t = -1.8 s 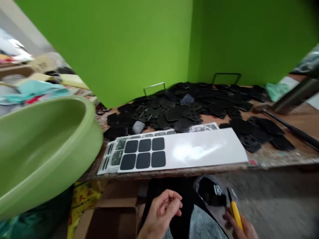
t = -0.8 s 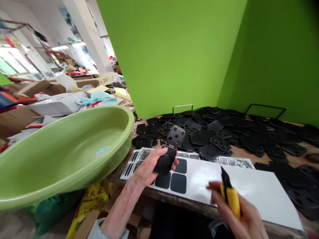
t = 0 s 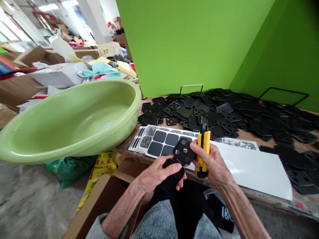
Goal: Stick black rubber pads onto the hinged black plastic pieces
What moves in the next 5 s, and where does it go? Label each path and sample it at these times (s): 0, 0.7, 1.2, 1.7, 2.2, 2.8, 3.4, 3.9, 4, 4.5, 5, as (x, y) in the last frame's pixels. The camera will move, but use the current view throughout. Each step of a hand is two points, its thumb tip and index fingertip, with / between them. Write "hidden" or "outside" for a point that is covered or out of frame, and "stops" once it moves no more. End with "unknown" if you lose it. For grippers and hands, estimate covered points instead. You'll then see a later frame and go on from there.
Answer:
yellow utility knife: (203, 150) (216, 160) (213, 158) (216, 158) (202, 169) (189, 185) (197, 197) (224, 190) (224, 194) (212, 190) (178, 199)
hinged black plastic piece: (178, 163) (173, 135) (171, 124) stops
hinged black plastic piece: hidden hidden hidden (166, 110) (182, 145) (179, 159) (179, 173) (183, 182) (187, 182) (163, 181) (163, 182)
left hand: (183, 166)/(187, 168) (180, 122)/(175, 117) (157, 122)/(155, 116) (164, 104)/(162, 107) (181, 144)/(180, 133) (181, 160)/(179, 147) (181, 178)/(179, 163) (166, 177)/(176, 173) (162, 178)/(172, 164) (164, 172)/(169, 164) (165, 179)/(170, 173)
right hand: (192, 145)/(192, 147) (205, 147)/(202, 151) (202, 152)/(200, 155) (202, 148)/(200, 151) (196, 165)/(195, 152) (193, 182)/(186, 166) (199, 193)/(190, 179) (212, 181)/(211, 178) (211, 183)/(212, 180) (197, 188)/(200, 176) (197, 203)/(177, 184)

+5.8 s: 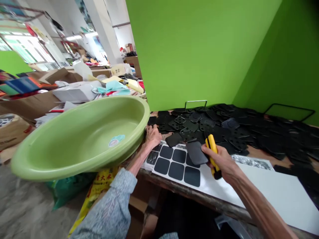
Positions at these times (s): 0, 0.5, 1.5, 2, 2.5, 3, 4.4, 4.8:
yellow utility knife: (213, 155) (205, 126) (199, 231) (238, 225) (245, 238) outside (223, 235) (227, 237)
hinged black plastic piece: (194, 150) (199, 128) stops
hinged black plastic piece: (158, 125) (160, 121) (187, 193) (195, 212) (200, 211) (194, 206) (188, 213) (189, 204)
left hand: (163, 131)/(160, 127) (166, 124)/(161, 115) (187, 193)/(187, 177) (187, 206)/(187, 199) (177, 208)/(184, 186) (171, 186)/(183, 182) (163, 208)/(174, 186) (165, 178)/(173, 179)
right hand: (201, 146)/(203, 150) (201, 130)/(202, 129) (207, 230)/(193, 204) (220, 220)/(221, 221) (232, 221)/(232, 222) (229, 225)/(228, 225) (209, 217)/(212, 213) (213, 210)/(216, 207)

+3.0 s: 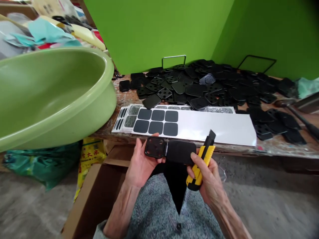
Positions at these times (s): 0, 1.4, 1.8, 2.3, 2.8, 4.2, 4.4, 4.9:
yellow utility knife: (201, 161) (189, 161) (192, 161) (194, 92) (187, 92) (185, 174) (192, 167) (196, 165)
hinged black plastic piece: (168, 149) (162, 155) (163, 149) (179, 83) (173, 85) (176, 89) stops
hinged black plastic piece: (125, 86) (125, 86) (125, 86) (123, 82) (120, 78) (168, 150) (167, 158) (164, 166)
left hand: (145, 139)/(158, 134) (135, 154)/(146, 137) (136, 132)/(146, 132) (129, 82)/(122, 78) (127, 76)/(121, 74) (164, 149)/(167, 138) (163, 157)/(167, 154) (152, 163)/(160, 160)
right hand: (194, 153)/(194, 155) (179, 153)/(183, 151) (183, 147)/(186, 146) (185, 80)/(193, 85) (179, 87)/(183, 86) (183, 164)/(174, 153) (185, 162)/(181, 160) (188, 156)/(188, 158)

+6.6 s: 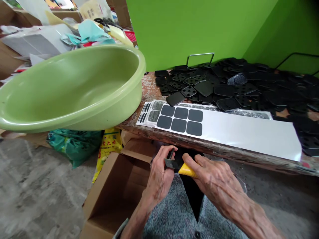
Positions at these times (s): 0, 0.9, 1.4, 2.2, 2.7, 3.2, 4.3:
yellow utility knife: (184, 169) (224, 127) (219, 87) (211, 112) (199, 167) (227, 174) (229, 177)
hinged black plastic piece: (175, 158) (194, 123) (203, 85) (211, 80) stops
hinged black plastic piece: hidden hidden (160, 77) (191, 96) (186, 140) (192, 163) (193, 166)
left hand: (175, 156)/(179, 151) (169, 94)/(173, 94) (161, 70)/(157, 70) (188, 97)/(185, 88) (191, 139)/(187, 126) unknown
right hand: (199, 172)/(183, 157) (207, 122)/(205, 127) (210, 82)/(213, 83) (202, 99)/(201, 106) (206, 161)/(195, 145) (221, 173)/(213, 164) (221, 167)/(219, 168)

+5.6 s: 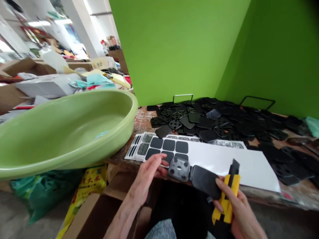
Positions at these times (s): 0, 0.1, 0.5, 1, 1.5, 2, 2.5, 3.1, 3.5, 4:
yellow utility knife: (227, 197) (228, 170) (210, 128) (204, 128) (183, 188) (224, 217) (226, 224) (224, 229) (220, 229) (216, 234)
hinged black plastic piece: (193, 175) (197, 153) (196, 119) (192, 116) stops
hinged black plastic piece: (157, 122) (157, 122) (157, 120) (152, 117) (175, 165) (186, 207) (189, 210) (187, 208) (184, 209) (184, 205)
left hand: (161, 158)/(167, 158) (160, 138)/(161, 138) (159, 117)/(158, 115) (158, 117)/(150, 113) (172, 158)/(173, 152) (179, 199)/(188, 198) (176, 204)/(183, 207) (176, 202)/(179, 202) (174, 202)/(178, 202) (171, 204)/(176, 186)
right hand: (217, 180)/(217, 181) (218, 157)/(219, 159) (203, 119)/(208, 120) (193, 122)/(195, 120) (191, 184)/(181, 168) (206, 213)/(201, 210) (216, 206)/(216, 207) (209, 214)/(209, 219) (208, 212)/(209, 212) (206, 213)/(207, 214)

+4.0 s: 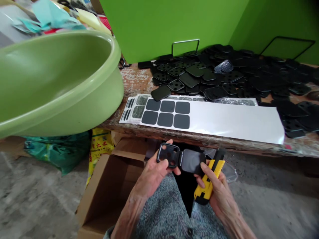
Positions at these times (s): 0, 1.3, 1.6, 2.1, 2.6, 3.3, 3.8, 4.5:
yellow utility knife: (210, 178) (196, 156) (195, 173) (194, 164) (196, 153) (215, 90) (202, 84) (179, 149)
hinged black plastic piece: (181, 159) (157, 167) (163, 159) (167, 151) (168, 159) (197, 68) (188, 69) (187, 65)
hinged black plastic piece: hidden hidden hidden hidden hidden hidden (142, 74) (169, 127)
left hand: (167, 158)/(172, 144) (167, 164)/(172, 159) (158, 145)/(167, 139) (164, 144)/(166, 138) (164, 146)/(167, 142) (153, 71)/(151, 73) (137, 66)/(136, 69) (164, 122)/(167, 114)
right hand: (202, 164)/(202, 164) (194, 161)/(188, 158) (182, 167)/(182, 166) (179, 165)/(186, 156) (185, 150)/(187, 161) (205, 73)/(209, 76) (195, 74)/(196, 73) (189, 146)/(174, 132)

